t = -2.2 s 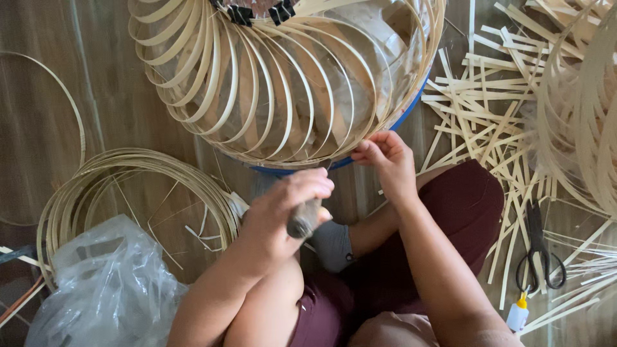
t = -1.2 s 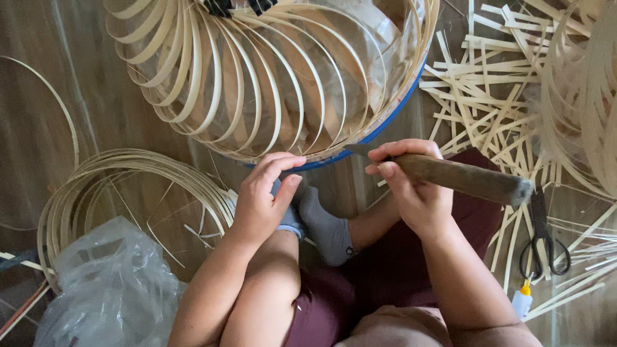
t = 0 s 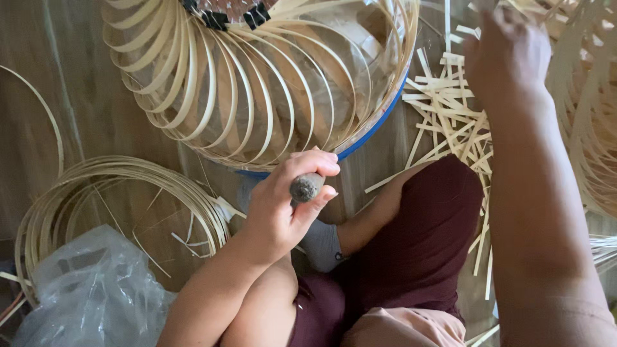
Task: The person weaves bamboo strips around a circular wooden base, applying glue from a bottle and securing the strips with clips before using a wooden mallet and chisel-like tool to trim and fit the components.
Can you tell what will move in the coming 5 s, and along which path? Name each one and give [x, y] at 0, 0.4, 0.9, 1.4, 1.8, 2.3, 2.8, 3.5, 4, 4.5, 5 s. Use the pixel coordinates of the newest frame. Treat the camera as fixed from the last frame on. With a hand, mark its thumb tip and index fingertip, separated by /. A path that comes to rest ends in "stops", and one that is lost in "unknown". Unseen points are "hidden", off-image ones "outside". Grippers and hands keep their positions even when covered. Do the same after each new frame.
wooden-handled knife: [307, 185] [303, 185] [303, 176] [333, 186] [362, 190] [561, 142] [468, 156] [486, 154] stops
thin bamboo strip: [511, 8] [374, 93] [379, 78] [374, 82] [373, 81] [373, 81] [373, 81] [370, 80] [367, 82] hidden hidden
left hand: [335, 187]/[326, 165] [332, 187]/[319, 165] [331, 180]/[318, 157] [349, 191]/[345, 166] [361, 194]/[368, 150] [322, 192]/[328, 156] [321, 186]/[326, 148] [335, 179]/[350, 138] [332, 175]/[346, 137] [328, 173]/[336, 134] [324, 165]/[342, 131]
right hand: [470, 38]/[486, 15] [364, 145]/[362, 134] [353, 132]/[357, 126] [350, 126]/[354, 121] [336, 175]/[345, 152] [538, 135]/[549, 128] [455, 170]/[470, 163] [364, 121]/[367, 123] [364, 128]/[371, 126] [370, 106]/[377, 88] [361, 117]/[385, 94]

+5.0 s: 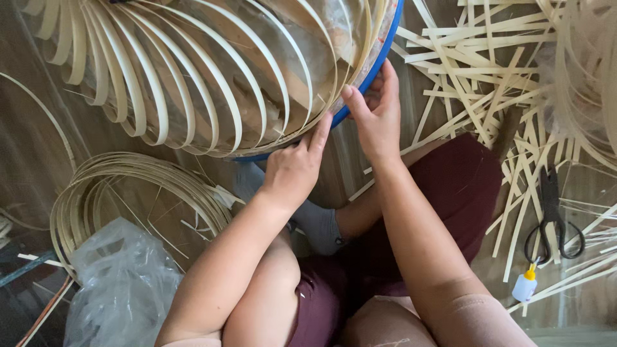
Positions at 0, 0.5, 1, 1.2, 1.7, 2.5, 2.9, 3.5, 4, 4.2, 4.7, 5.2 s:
left hand: [311, 148]/[323, 110] [309, 160]/[314, 121] [311, 162]/[321, 121] [313, 161]/[319, 119] [312, 157]/[320, 116] [298, 156]/[304, 121] [292, 150]/[306, 116] [302, 142]/[320, 107] [303, 142]/[319, 109] [302, 143]/[318, 107] [300, 142]/[315, 106] [306, 158]/[310, 122]
right hand: [346, 89]/[376, 56] [339, 98]/[383, 67] [344, 97]/[386, 66] [346, 96]/[388, 65] [341, 98]/[389, 64] [332, 110]/[380, 75] [328, 104]/[381, 71] [347, 79]/[351, 81] [346, 76]/[352, 77] [345, 76]/[349, 78] [344, 73]/[348, 77] [347, 97]/[350, 97]

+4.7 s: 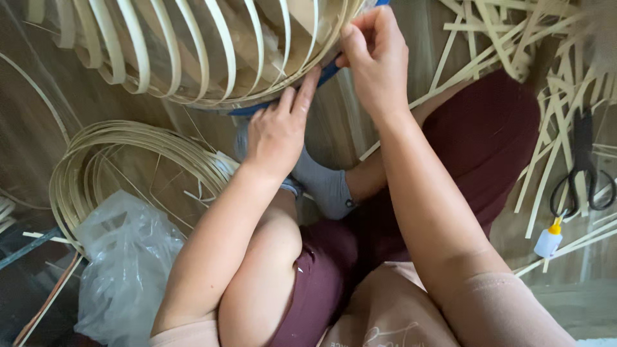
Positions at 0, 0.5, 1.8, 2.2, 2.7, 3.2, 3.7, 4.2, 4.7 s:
left hand: [297, 107]/[313, 63] [304, 126]/[307, 83] [244, 130]/[239, 100] [233, 129]/[223, 102] [227, 130]/[210, 104] [222, 134]/[207, 102] [216, 132]/[184, 104] [214, 127]/[170, 98] [210, 125]/[174, 95]
right hand: [348, 21]/[352, 27] [351, 52]/[354, 51] [287, 117]/[251, 96] [267, 126]/[234, 104] [254, 137]/[218, 110] [247, 130]/[206, 104] [229, 149]/[178, 119] [229, 148]/[192, 102] [211, 152]/[147, 119]

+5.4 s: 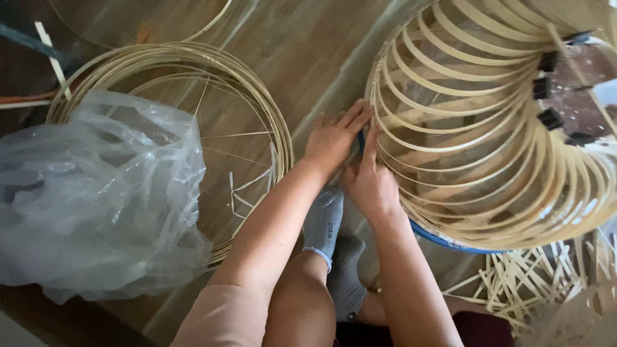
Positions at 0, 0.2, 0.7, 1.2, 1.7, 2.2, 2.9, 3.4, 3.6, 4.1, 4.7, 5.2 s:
glue bottle with yellow nozzle: [606, 93] [606, 93] [606, 93] outside [496, 290] [501, 268] [498, 263] [497, 263] [495, 264] [497, 263] [491, 262] [475, 257]
left hand: [349, 133]/[370, 105] [350, 133]/[373, 100] [344, 128]/[368, 102] [337, 129]/[360, 100] [347, 155]/[357, 111] [314, 181]/[320, 153] [319, 197]/[338, 173] [315, 208]/[337, 181] [312, 216]/[334, 185] [307, 215]/[326, 184] stops
right hand: [346, 168]/[379, 122] [375, 236]/[381, 192] outside outside [501, 296]/[505, 285] [509, 271]/[514, 267] [507, 266]/[512, 262] [508, 263]/[513, 261] [505, 263]/[512, 262] [505, 263]/[513, 262] [499, 263]/[507, 260] [484, 261]/[493, 255]

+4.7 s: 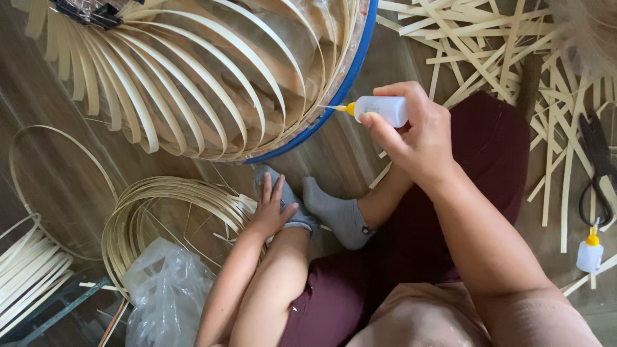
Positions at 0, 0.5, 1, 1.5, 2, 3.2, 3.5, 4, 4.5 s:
bamboo lampshade frame on round blue-rimmed base: [198, 56] [198, 56] [198, 56] [198, 56] [198, 56] [163, 42] [167, 77] stops
glue bottle with yellow nozzle: [379, 110] [354, 133] [350, 137] [333, 137] [316, 144] [394, 29] outside [370, 95] [365, 85]
left hand: [296, 207]/[280, 175] [296, 206]/[280, 175] [299, 205]/[282, 173] [300, 202]/[283, 170] [303, 198]/[286, 165] [231, 156]/[237, 146] [296, 206]/[299, 173] [293, 208]/[287, 184] [293, 205]/[289, 183]
right hand: [365, 117]/[382, 92] [342, 141]/[356, 115] [337, 144]/[351, 119] [320, 146]/[333, 118] [306, 156]/[314, 127] [399, 51]/[407, 14] outside [365, 97]/[373, 73] [358, 91]/[367, 68]

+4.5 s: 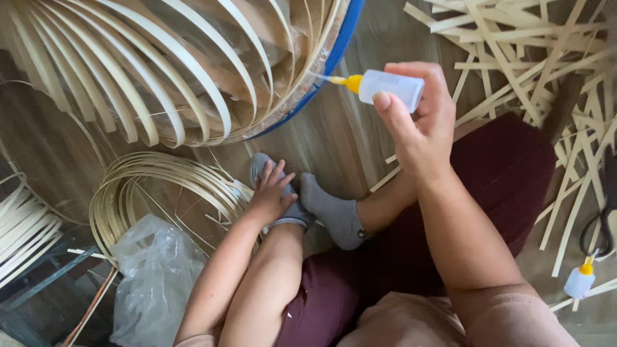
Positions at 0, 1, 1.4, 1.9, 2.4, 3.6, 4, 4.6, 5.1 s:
glue bottle with yellow nozzle: [389, 90] [364, 98] [358, 102] [331, 115] [329, 123] [260, 152] [254, 147] [344, 135] [388, 91]
left hand: [294, 199]/[292, 175] [291, 193]/[289, 169] [290, 194]/[288, 171] [291, 194]/[289, 170] [292, 193]/[290, 170] [295, 192]/[293, 168] [296, 192]/[294, 168] [293, 185]/[291, 164] [208, 160]/[213, 145]
right hand: [380, 96]/[393, 71] [350, 104]/[364, 80] [350, 109]/[362, 86] [329, 120]/[342, 97] [330, 126]/[342, 101] [285, 151]/[291, 121] [280, 145]/[289, 116] [363, 141]/[362, 108] [379, 88]/[399, 66]

